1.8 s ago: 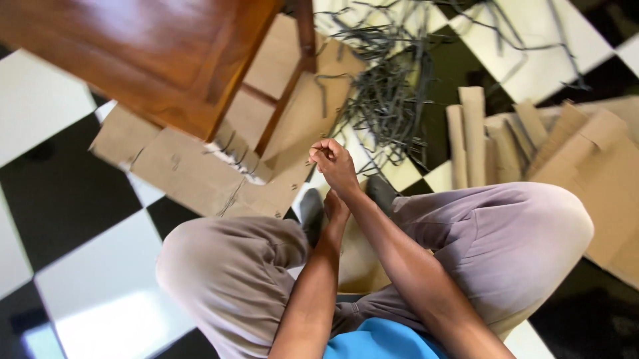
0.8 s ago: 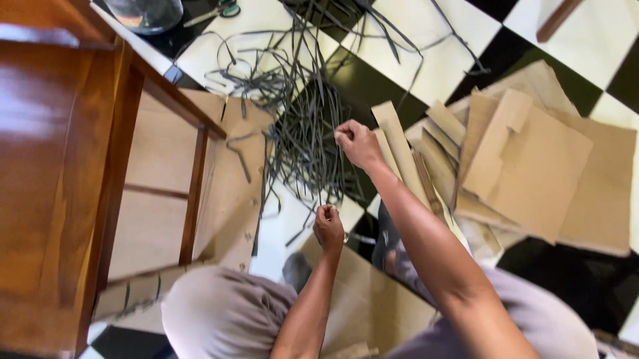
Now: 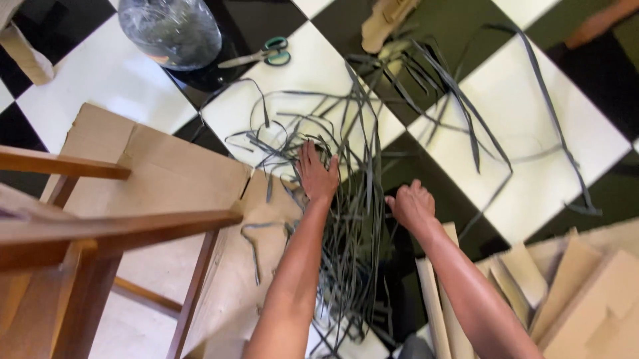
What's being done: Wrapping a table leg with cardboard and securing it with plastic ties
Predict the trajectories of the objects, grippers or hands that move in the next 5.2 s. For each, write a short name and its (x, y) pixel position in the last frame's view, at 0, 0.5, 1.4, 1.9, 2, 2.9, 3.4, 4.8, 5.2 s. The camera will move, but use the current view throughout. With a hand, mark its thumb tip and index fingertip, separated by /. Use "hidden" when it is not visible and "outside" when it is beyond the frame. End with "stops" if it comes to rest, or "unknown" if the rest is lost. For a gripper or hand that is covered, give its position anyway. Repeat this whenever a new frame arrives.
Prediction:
bundle of folded cardboard strips: (389, 20) (389, 20) outside (398, 39) (388, 89) (393, 240) (400, 260) (418, 338) (418, 338)
left hand: (334, 157)/(311, 143) (334, 149)/(300, 139) (331, 156)/(294, 144) (330, 151)/(291, 139) (328, 152)/(290, 140) (350, 163)/(341, 140) (343, 221)/(348, 210) (335, 356)/(334, 343) (334, 354)/(334, 342)
right hand: (387, 201)/(406, 192) (375, 195)/(399, 195) (373, 29)/(381, 33) (382, 122)/(377, 114) (378, 169)/(376, 160) (406, 299)/(405, 291) (396, 319)/(400, 311) (474, 303)/(479, 291) (478, 322)/(471, 305)

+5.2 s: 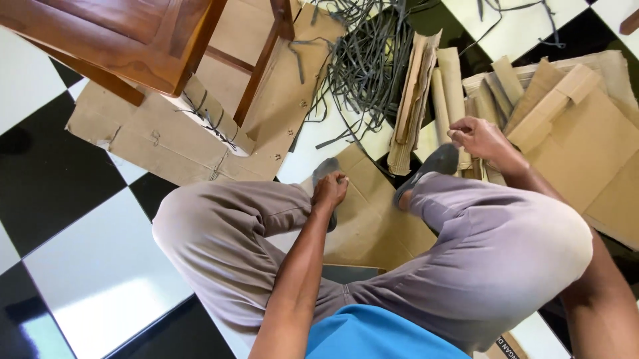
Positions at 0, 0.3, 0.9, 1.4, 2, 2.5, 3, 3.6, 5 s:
dark plastic tie strip: hidden hidden hidden (320, 127) (320, 127) (320, 127) (327, 133) (277, 178) (277, 186)
left hand: (346, 179)/(345, 177) (345, 183)/(346, 180) (316, 196)/(309, 191) (340, 212)/(329, 199) (341, 207)/(332, 199) (333, 212)/(329, 203) (330, 208)/(329, 200) (280, 178)/(285, 177) (269, 182)/(273, 188)
right hand: (455, 131)/(452, 125) (440, 98)/(439, 96) (360, 84)/(365, 80) (333, 145)/(335, 132) (337, 141)/(337, 135) (331, 144)/(326, 127) (335, 150)/(331, 136) (291, 194)/(289, 192) (286, 188)/(291, 188)

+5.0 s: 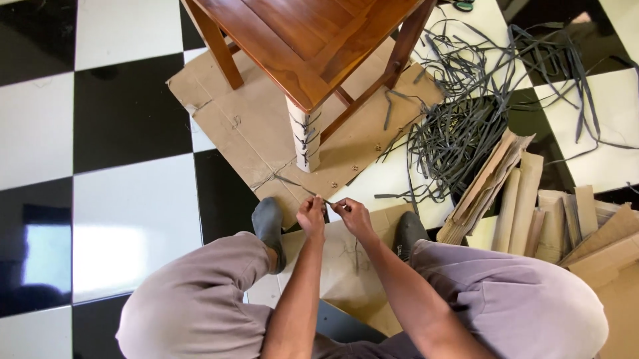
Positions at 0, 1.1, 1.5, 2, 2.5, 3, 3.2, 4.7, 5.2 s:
dark plastic tie strip: (326, 201) (322, 168) (321, 166) (320, 164) (321, 173) (326, 161) (326, 163) (312, 174) (312, 175)
left hand: (318, 195)/(319, 202) (299, 145)/(308, 151) (302, 147)/(311, 153) (295, 143)/(301, 152) (296, 148)/(302, 162) (298, 177)/(297, 176) (300, 179)/(299, 179) (319, 187)/(319, 188) (313, 189)/(313, 186)
right hand: (331, 207)/(334, 208) (327, 162)/(325, 161) (324, 164)/(323, 169) (327, 167)/(321, 168) (329, 183)/(329, 184) (334, 174)/(331, 170) (335, 180)/(335, 179) (316, 178)/(315, 168) (322, 181)/(314, 173)

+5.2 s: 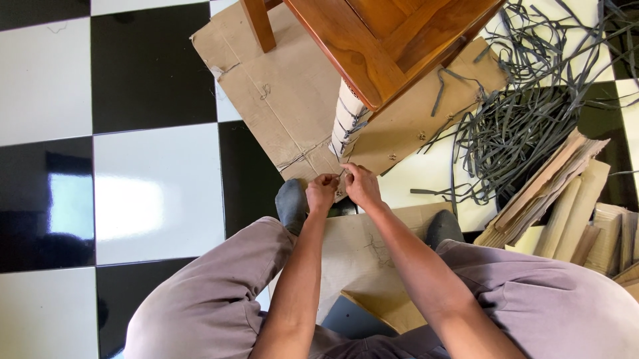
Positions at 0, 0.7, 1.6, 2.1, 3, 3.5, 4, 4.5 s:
dark plastic tie strip: (339, 168) (341, 163) (342, 164) (342, 154) (346, 167) stops
left hand: (337, 182)/(338, 178) (332, 164)/(341, 166) (336, 170)/(335, 169) (321, 161)/(322, 160) (341, 176)/(338, 175) (348, 172)/(344, 172) (348, 174)/(347, 172) (342, 175)/(346, 170)
right hand: (350, 175)/(341, 166) (345, 171)/(347, 173) (355, 165)/(351, 162) (365, 159)/(363, 157) (353, 185)/(353, 183) (352, 172)/(352, 170) (351, 165)/(350, 162) (352, 165)/(346, 158)

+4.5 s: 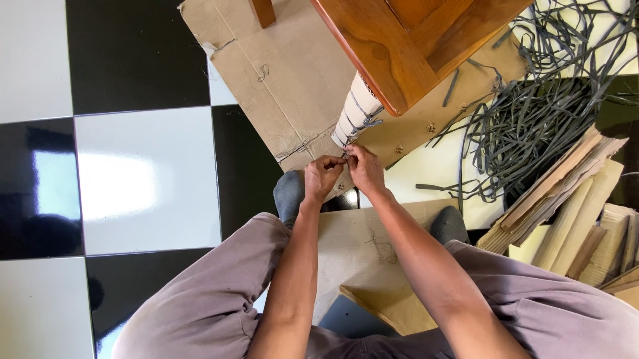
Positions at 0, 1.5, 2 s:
left hand: (340, 168)/(344, 162) (343, 148)/(342, 153) (340, 154)/(338, 152)

